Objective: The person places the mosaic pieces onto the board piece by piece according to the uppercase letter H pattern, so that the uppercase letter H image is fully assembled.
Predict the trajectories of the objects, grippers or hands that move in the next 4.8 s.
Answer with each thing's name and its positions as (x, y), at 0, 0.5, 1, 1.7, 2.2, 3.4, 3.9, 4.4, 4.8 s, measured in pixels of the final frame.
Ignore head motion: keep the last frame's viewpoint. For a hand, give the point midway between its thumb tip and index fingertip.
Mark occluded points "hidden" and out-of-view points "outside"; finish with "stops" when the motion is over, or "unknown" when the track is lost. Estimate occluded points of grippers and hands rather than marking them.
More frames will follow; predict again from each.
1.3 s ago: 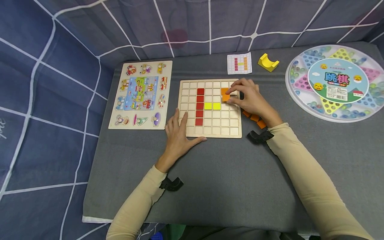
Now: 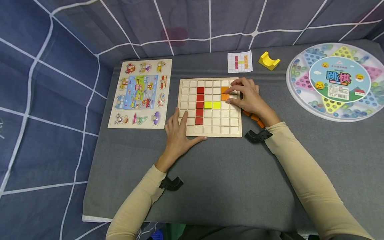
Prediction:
orange square mosaic tile: (246, 113) (246, 113) (246, 113) (246, 113) (248, 111) (249, 105) stops
right hand: (225, 97) (225, 97) (227, 98) (243, 104) (246, 109) (250, 104) stops

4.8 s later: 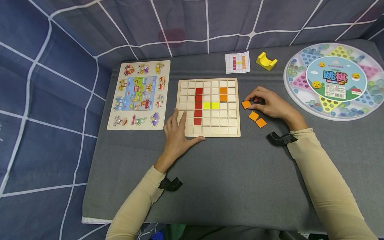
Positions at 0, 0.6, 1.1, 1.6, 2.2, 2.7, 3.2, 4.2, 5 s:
orange square mosaic tile: (246, 105) (245, 105) (242, 104) (229, 103) (224, 105) stops
right hand: (247, 103) (247, 105) (244, 105) (231, 104) (224, 105) (225, 106) (225, 106) (231, 105) (252, 112)

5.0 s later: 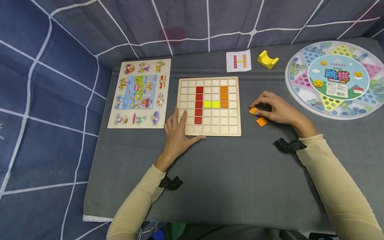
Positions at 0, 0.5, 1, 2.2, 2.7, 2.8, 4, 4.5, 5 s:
orange square mosaic tile: (254, 111) (254, 111) (253, 111) (253, 111) (252, 111) (252, 111) (237, 110) (223, 111) (225, 112)
right hand: (253, 111) (254, 110) (254, 110) (254, 109) (254, 111) (254, 112) (239, 113) (225, 113) (226, 113)

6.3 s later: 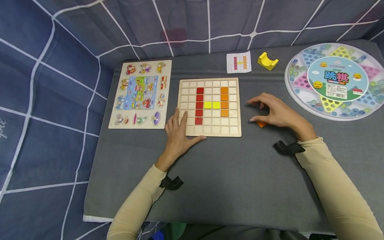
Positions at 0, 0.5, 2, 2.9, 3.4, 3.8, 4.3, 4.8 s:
orange square mosaic tile: (262, 124) (262, 122) (261, 120) (261, 120) (243, 119) (228, 120) (226, 120) (225, 121)
right hand: (249, 113) (261, 123) (262, 122) (261, 122) (242, 121) (228, 122) (224, 123) (223, 124)

